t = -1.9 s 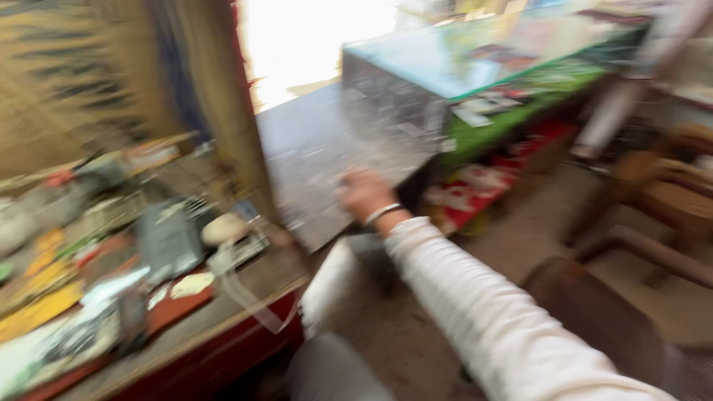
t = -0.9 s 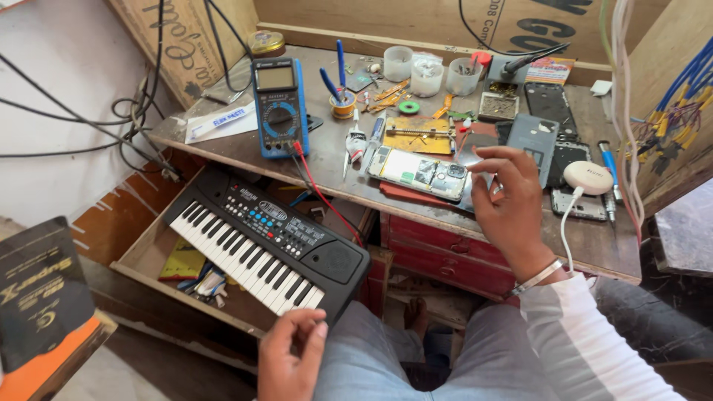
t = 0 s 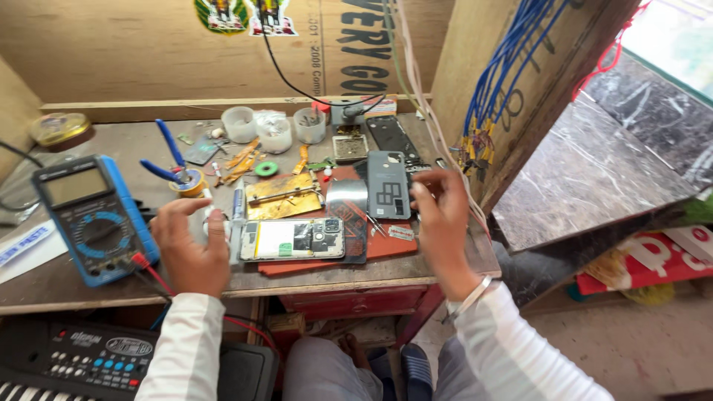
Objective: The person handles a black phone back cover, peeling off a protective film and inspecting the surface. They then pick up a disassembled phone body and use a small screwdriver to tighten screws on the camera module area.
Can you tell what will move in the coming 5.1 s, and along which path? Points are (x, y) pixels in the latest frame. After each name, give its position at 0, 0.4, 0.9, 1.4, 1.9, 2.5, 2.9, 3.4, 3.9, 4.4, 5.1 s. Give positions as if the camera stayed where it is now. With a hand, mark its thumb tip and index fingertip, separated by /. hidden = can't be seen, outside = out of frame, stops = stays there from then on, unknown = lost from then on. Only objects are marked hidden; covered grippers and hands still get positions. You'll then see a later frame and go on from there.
gray phone back cover: (388, 185) (387, 184) (393, 173) (400, 163) (382, 176) stops
small silver screwdriver with pink cap: hidden hidden hidden hidden hidden (461, 216) (460, 191) (397, 239) (404, 244) (327, 167) (341, 199)
left hand: (219, 214)/(208, 204) (221, 216)/(211, 209) (222, 218)/(217, 214) (220, 217)/(217, 216) (216, 218)/(211, 216) (215, 219)/(211, 218) (219, 218)/(216, 217) (220, 216)/(217, 216) (231, 218)/(228, 218) (277, 248)/(260, 222) (295, 264)/(289, 218)
right hand: (412, 186)/(418, 175) (379, 196)/(407, 161) (401, 171)/(414, 147) (416, 154)/(420, 143) (444, 181)/(445, 171) (467, 232)/(469, 213) (477, 211)/(484, 195) (385, 263)/(379, 235) (386, 258)/(380, 230) (324, 198)/(314, 137) (344, 219)/(338, 208)

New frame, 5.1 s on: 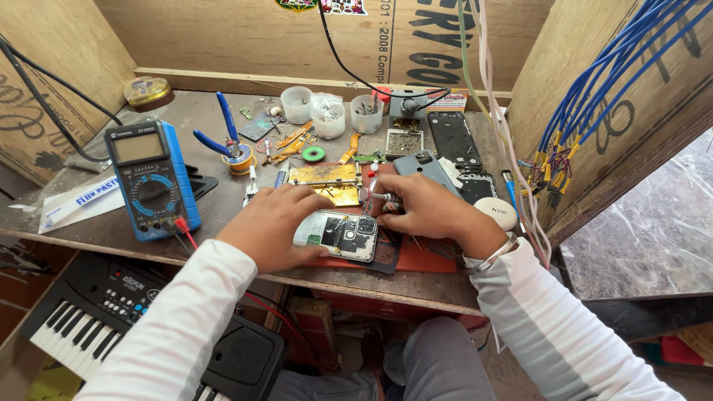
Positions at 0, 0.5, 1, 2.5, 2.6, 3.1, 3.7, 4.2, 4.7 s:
disassembled phone body: (329, 235) (326, 234) (321, 228) (278, 186) (283, 188) (341, 233) stops
small silver screwdriver with pink cap: (382, 197) (373, 202) (374, 192) (397, 187) (409, 170) (389, 188) (383, 186) (379, 190) (378, 191)
left hand: (326, 255)/(327, 207) (318, 255)/(325, 204) (319, 253)/(309, 205) (256, 189)/(275, 173) (266, 197)/(287, 183) (340, 262)/(355, 262) (351, 266)/(349, 254) (343, 267)/(342, 254) (346, 265)/(344, 264)
right hand: (384, 217)/(380, 205) (372, 216)/(371, 197) (370, 200)/(379, 183) (382, 233)/(373, 211) (381, 201)/(374, 190) (372, 211)/(369, 198) stops

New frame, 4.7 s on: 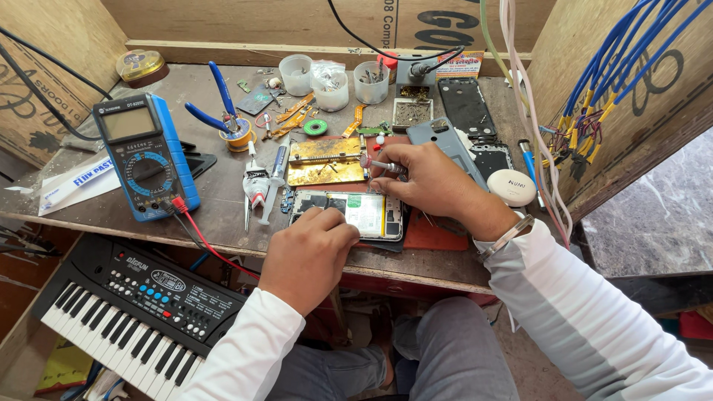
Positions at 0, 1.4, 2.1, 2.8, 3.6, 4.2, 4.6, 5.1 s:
left hand: (352, 243)/(350, 243) (324, 215)/(322, 218) (408, 365)/(403, 344) (373, 246)/(365, 245) (370, 247)/(367, 240) (373, 247)/(365, 247) (374, 246)/(371, 243) (372, 251)/(369, 245)
right hand: (373, 187)/(380, 171) (376, 189)/(379, 172) (375, 189)/(377, 171) (373, 190)/(376, 171) (374, 190)/(377, 173) (374, 191)/(376, 170) (373, 191)/(375, 171) (381, 211)/(376, 174)

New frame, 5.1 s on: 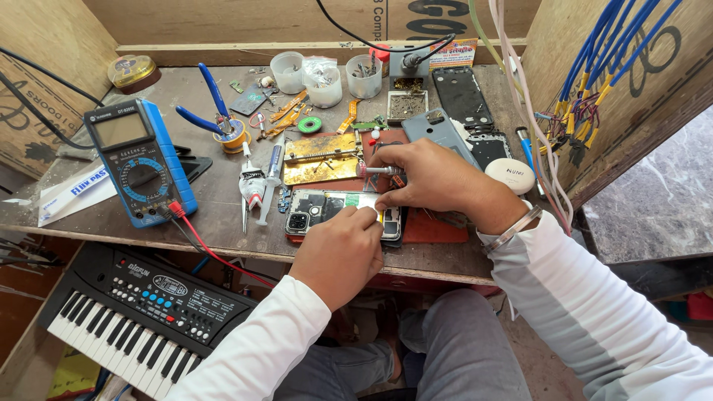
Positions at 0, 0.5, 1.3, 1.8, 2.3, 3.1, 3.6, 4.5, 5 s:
small silver screwdriver with pink cap: (380, 170) (381, 170) (380, 170) (380, 170) (381, 170) (394, 161) (357, 194) (352, 206) (356, 200)
left hand: (372, 248)/(369, 241) (371, 243)/(368, 235) (373, 251)/(372, 230) (369, 250)/(363, 238) (396, 322)/(384, 310) (301, 221)/(302, 183) (307, 212)/(304, 185) (304, 216)/(301, 200) (303, 216)/(301, 197)
right hand: (380, 207)/(373, 170) (380, 208)/(374, 170) (380, 208)/(374, 171) (379, 209)/(373, 172) (379, 209)/(374, 171) (387, 195)/(381, 161) (359, 221)/(350, 195) (352, 234)/(349, 207) (356, 231)/(350, 205)

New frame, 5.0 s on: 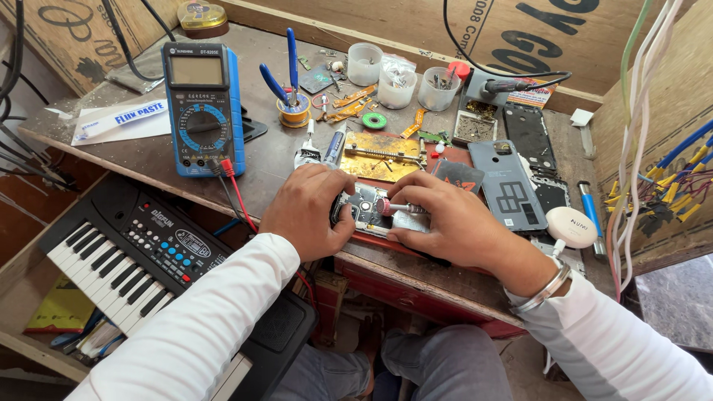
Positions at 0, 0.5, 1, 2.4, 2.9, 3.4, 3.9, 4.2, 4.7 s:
right hand: (393, 238)/(392, 210) (397, 239)/(393, 208) (395, 237)/(394, 207) (392, 237)/(405, 211) (380, 234)/(394, 209) stops

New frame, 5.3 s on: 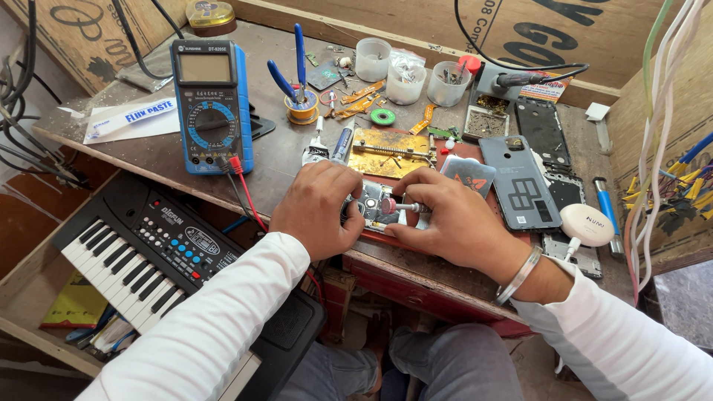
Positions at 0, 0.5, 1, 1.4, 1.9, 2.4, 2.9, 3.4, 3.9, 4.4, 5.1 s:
disassembled phone body: (393, 211) (393, 210) (392, 211) (393, 211) (392, 210) (392, 211) (376, 209) stops
small silver screwdriver with pink cap: (405, 206) (407, 204) (398, 211) (412, 201) (401, 202) (413, 190) (397, 195) stops
left hand: (351, 207)/(352, 194) (350, 207)/(352, 194) (350, 207)/(350, 194) (351, 207)/(353, 191) (350, 206)/(350, 192) (362, 223)/(363, 214) (365, 233)/(361, 231) (363, 229)/(357, 227) (361, 229)/(358, 224) (362, 235)/(358, 231) (365, 240)/(362, 231)
right hand: (390, 232)/(401, 207) (386, 233)/(400, 202) (381, 232)/(401, 205) (391, 232)/(408, 207) (380, 228)/(399, 202) (398, 195)/(395, 180) (385, 204)/(387, 181) stops

